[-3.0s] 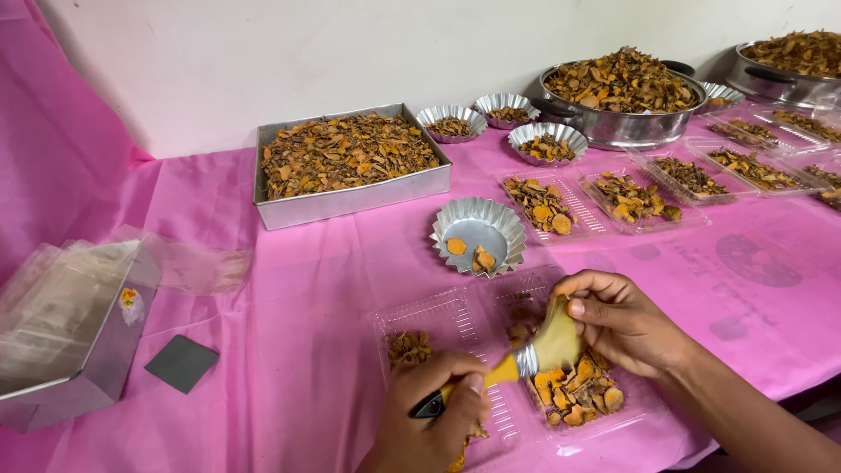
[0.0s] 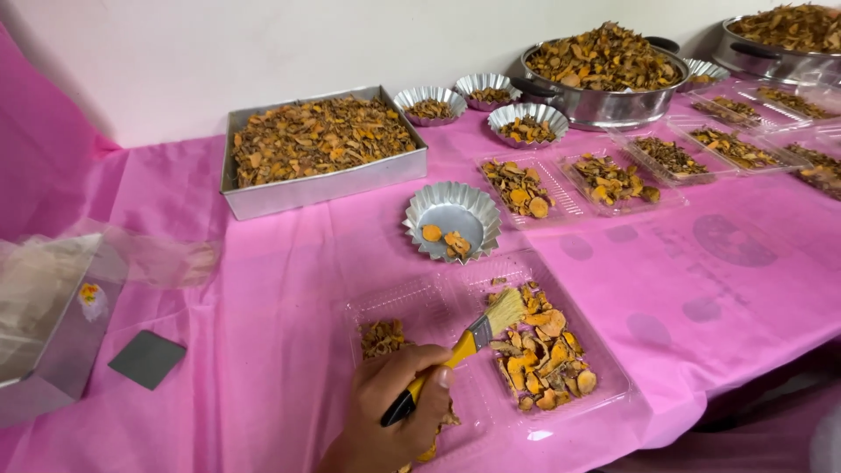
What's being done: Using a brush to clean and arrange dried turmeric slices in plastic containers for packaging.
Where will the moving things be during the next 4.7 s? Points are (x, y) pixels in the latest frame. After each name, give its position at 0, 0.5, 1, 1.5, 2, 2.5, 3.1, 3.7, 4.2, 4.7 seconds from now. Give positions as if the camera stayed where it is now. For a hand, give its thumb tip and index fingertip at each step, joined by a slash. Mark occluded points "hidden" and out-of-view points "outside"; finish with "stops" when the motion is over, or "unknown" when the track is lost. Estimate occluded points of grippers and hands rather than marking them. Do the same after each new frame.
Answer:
yellow-handled paintbrush: (460, 351) (466, 362) (459, 362) (457, 366) (461, 353) (462, 367) (455, 354) (465, 364) (462, 379) (464, 375)
left hand: (444, 373)/(452, 359) (452, 384)/(458, 369) (446, 386)/(455, 372) (448, 392)/(450, 378) (436, 377)/(449, 362) (446, 381)/(455, 383) (428, 368)/(443, 372) (449, 377)/(453, 383) (443, 379)/(445, 391) (448, 381)/(450, 393)

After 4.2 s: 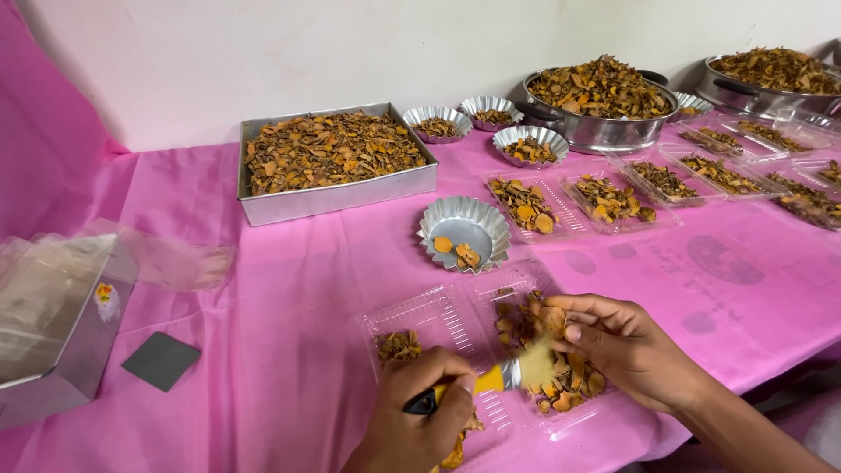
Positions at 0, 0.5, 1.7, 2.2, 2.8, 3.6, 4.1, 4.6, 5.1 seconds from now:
yellow-handled paintbrush: (489, 381) (489, 379) (486, 347) (486, 351) (478, 343) (492, 374) (496, 373) (485, 367) (466, 338)
round dried turmeric slice: (553, 321) (551, 313) (549, 309) (551, 313) (566, 319) (558, 319) (555, 322) (545, 307) (485, 242)
left hand: (471, 381)/(472, 393) (473, 384)/(476, 395) (467, 367)/(474, 369) (470, 365)/(474, 371) (446, 352)/(456, 355) (475, 390)/(477, 398) (479, 383)/(481, 391) (466, 380)/(473, 388) (451, 360)/(454, 358)
right hand: (570, 336)/(549, 307) (569, 328)/(547, 294) (560, 332)/(546, 295) (560, 325)/(548, 305) (578, 348)/(560, 305) (575, 326)/(551, 305) (570, 333)/(546, 309) (559, 317)/(538, 298) (534, 272)/(570, 301)

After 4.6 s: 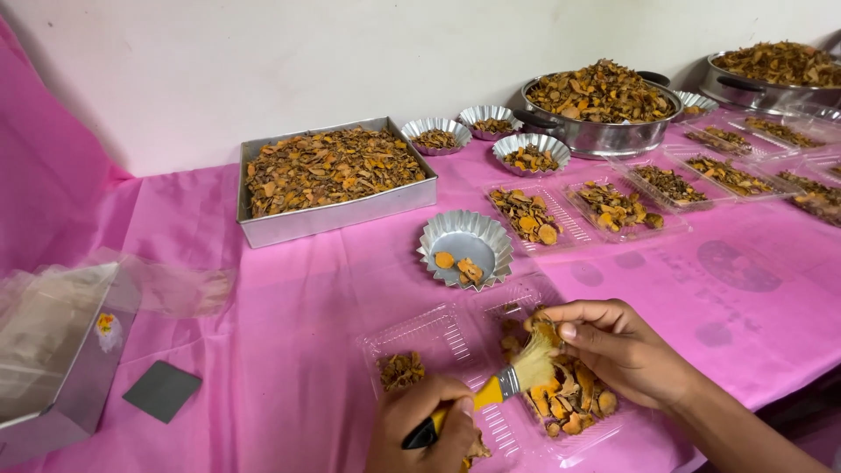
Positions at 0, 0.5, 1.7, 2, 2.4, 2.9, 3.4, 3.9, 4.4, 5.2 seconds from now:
yellow-handled paintbrush: (486, 393) (464, 364) (481, 383) (486, 398) (476, 387) (485, 392) (484, 395) (482, 381) (476, 370) (481, 384)
round dried turmeric slice: (545, 330) (481, 263) stops
long dried turmeric slice: hidden hidden (556, 348) (561, 353) (561, 341) (559, 348) (570, 368) (574, 357) (569, 350) (582, 377)
left hand: (467, 408)/(474, 416) (449, 388)/(453, 385) (458, 398)/(464, 397) (461, 408)/(470, 412) (448, 396)/(461, 405) (459, 404)/(469, 410) (454, 403)/(468, 408) (453, 395)/(467, 408) (447, 395)/(465, 385) (458, 401)/(467, 409)
right hand: (563, 335)/(541, 315) (536, 288)/(575, 317) (561, 364)/(546, 341) (570, 377)/(537, 333) (571, 368)/(545, 321) (569, 375)/(542, 329) (572, 380)/(543, 344) (578, 375)/(550, 338) (578, 373)/(551, 323) (550, 379)/(550, 344)

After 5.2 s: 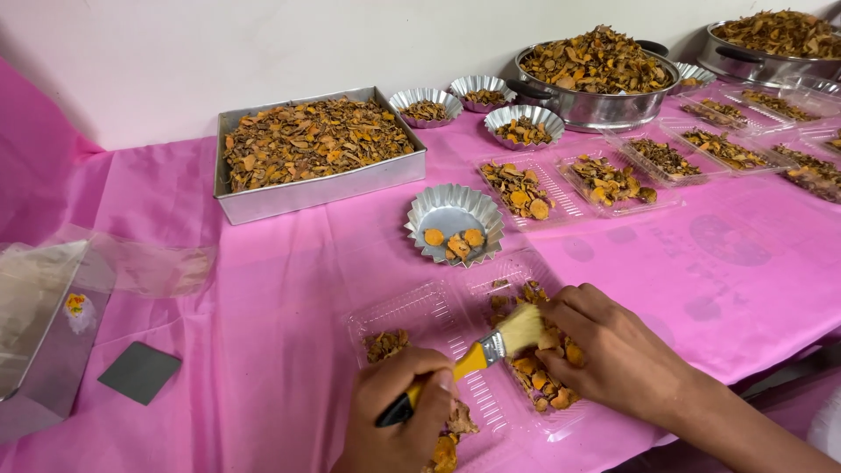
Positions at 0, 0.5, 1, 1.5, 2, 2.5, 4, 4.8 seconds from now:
yellow-handled paintbrush: (470, 360) (470, 356) (465, 354) (455, 342) (449, 335) (411, 308) (475, 362) (476, 379)
left hand: (447, 377)/(456, 385) (457, 374)/(464, 372) (446, 369)/(454, 365) (441, 360)/(448, 363) (438, 356)/(441, 355) (391, 332)/(399, 325) (461, 384)/(464, 388) (457, 387)/(464, 390)
right hand: (541, 353)/(541, 319) (551, 357)/(532, 313) (550, 365)/(533, 321) (560, 380)/(521, 341) (533, 283)/(552, 304) (560, 296)/(540, 289) (547, 325)/(532, 316) (562, 316)/(542, 300)

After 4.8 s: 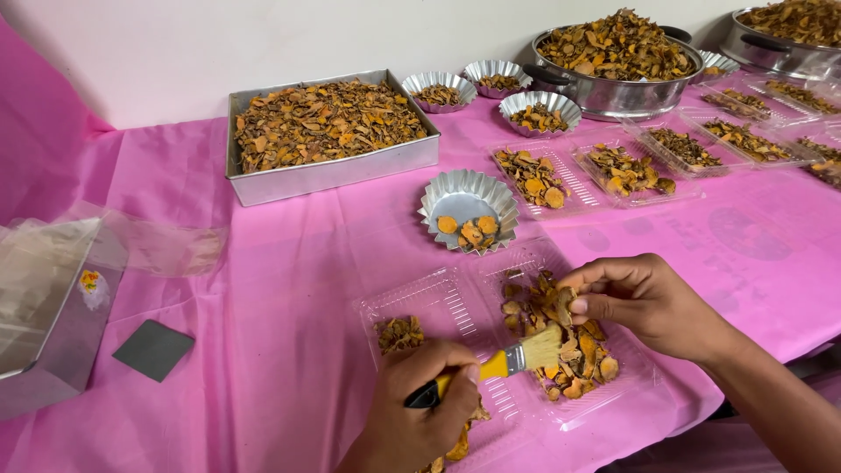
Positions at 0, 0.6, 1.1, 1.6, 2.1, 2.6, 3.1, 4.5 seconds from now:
yellow-handled paintbrush: (491, 367) (485, 338) (485, 334) (495, 339) (497, 337) (473, 331) (480, 334) (491, 365)
jagged dried turmeric slice: (561, 305) (567, 299) (565, 303) (563, 293) (554, 285) hidden hidden hidden
left hand: (472, 374)/(479, 376) (462, 361)/(470, 356) (460, 360)/(470, 351) (475, 366)/(481, 360) (485, 366)/(492, 358) (458, 352)/(460, 350) (466, 356)/(466, 355) (465, 378)/(470, 383)
right hand: (577, 307)/(557, 290) (576, 307)/(557, 292) (566, 306)/(559, 306) (564, 284)/(558, 296) (553, 272)/(553, 286) (559, 272)/(550, 277) (550, 356)/(548, 355) (574, 326)/(551, 291)

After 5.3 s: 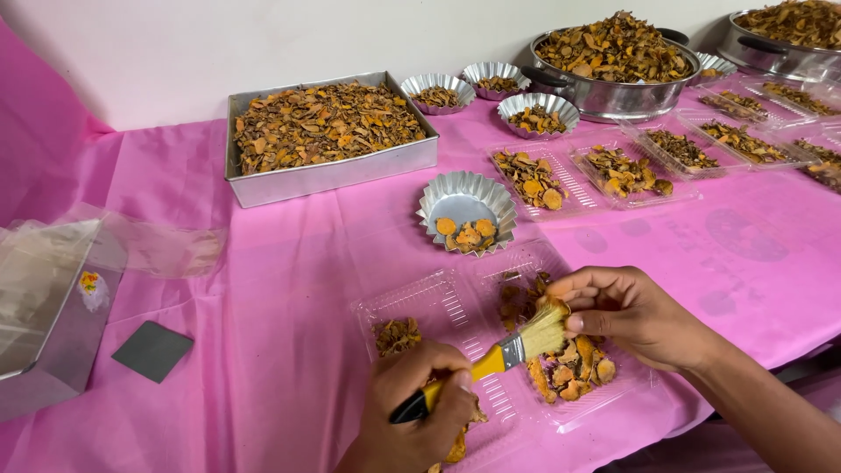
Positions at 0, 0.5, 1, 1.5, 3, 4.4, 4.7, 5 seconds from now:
yellow-handled paintbrush: (486, 363) (483, 358) (494, 356) (496, 363) (490, 349) (514, 388) (500, 371) (494, 357)
orange dried turmeric slice: hidden hidden hidden hidden hidden (575, 343) (573, 319) (571, 312)
left hand: (466, 381)/(464, 392) (460, 375)/(464, 383) (479, 376)/(480, 377) (477, 382)/(476, 391) (477, 377)/(476, 371) (490, 409)/(497, 402) (479, 390)/(484, 384) (472, 380)/(475, 378)
right hand: (568, 325)/(547, 296) (575, 315)/(551, 292) (562, 316)/(546, 289) (555, 327)/(536, 289) (587, 361)/(586, 352) (584, 358)/(585, 359) (582, 316)/(579, 320) (581, 321)/(559, 297)

